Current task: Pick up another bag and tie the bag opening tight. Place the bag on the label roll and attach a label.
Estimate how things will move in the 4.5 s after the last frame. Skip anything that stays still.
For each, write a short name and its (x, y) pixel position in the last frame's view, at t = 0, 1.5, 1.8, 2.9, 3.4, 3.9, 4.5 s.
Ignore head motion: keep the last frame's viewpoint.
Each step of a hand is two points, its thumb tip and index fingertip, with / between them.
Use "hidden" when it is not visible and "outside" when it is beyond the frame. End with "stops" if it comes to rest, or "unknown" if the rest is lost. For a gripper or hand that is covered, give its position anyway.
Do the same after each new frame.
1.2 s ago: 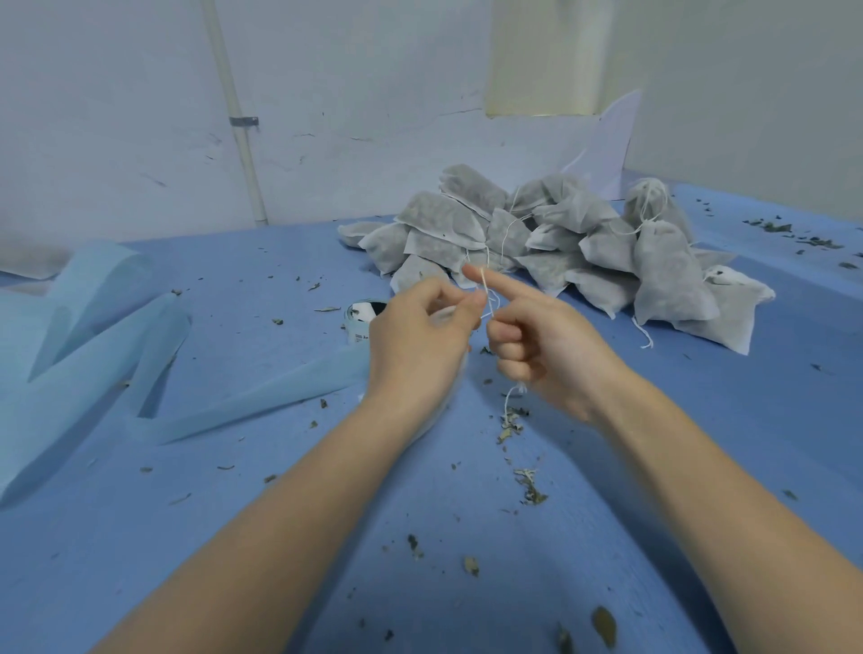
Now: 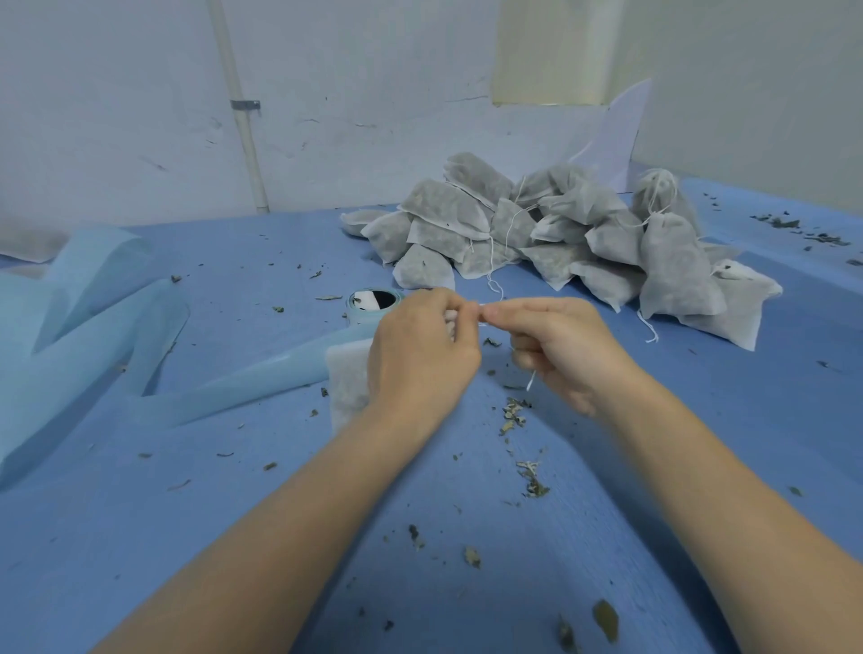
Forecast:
white mesh herb bag with drawstring: (361, 378) (409, 368) (468, 379) (487, 336) (471, 324) (332, 259) (366, 272)
left hand: (468, 295)/(466, 313) (476, 291)/(474, 291) (471, 286)/(472, 295) (468, 310)/(483, 323) (458, 307)/(470, 311) (304, 251)/(313, 256) (331, 246)/(331, 266)
right hand: (481, 315)/(470, 315) (479, 286)/(474, 303) (481, 285)/(479, 307) (488, 291)/(491, 298) (482, 291)/(480, 294) (382, 347)/(390, 280) (335, 349)/(373, 289)

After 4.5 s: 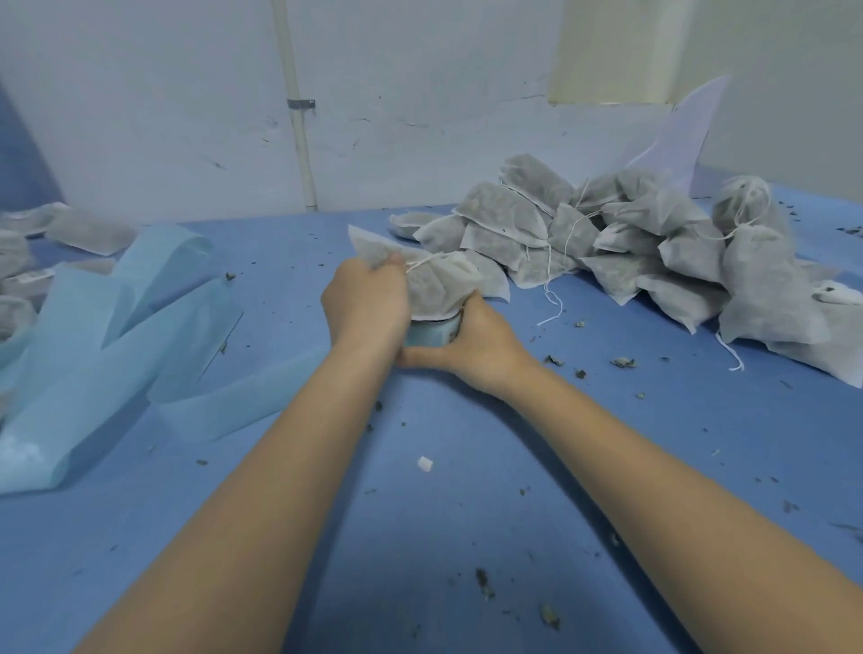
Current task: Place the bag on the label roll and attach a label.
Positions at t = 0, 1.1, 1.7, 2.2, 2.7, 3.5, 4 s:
white mesh herb bag with drawstring: (425, 281) (426, 284) (450, 254) (497, 292) (504, 289) (482, 295) outside
white barcode label: hidden (447, 344) (462, 311) (500, 293) (510, 282) (465, 283) outside
left hand: (391, 253)/(389, 273) (388, 258)/(385, 281) (426, 238)/(436, 245) (500, 278)/(506, 280) (512, 309)/(511, 278) (450, 251)/(465, 274) (102, 202)/(173, 175)
right hand: (389, 360)/(430, 298) (443, 341)/(455, 349) (451, 318)/(472, 306) (489, 288)/(504, 271) (508, 258)/(501, 250) (490, 282)/(544, 266) outside/(104, 120)

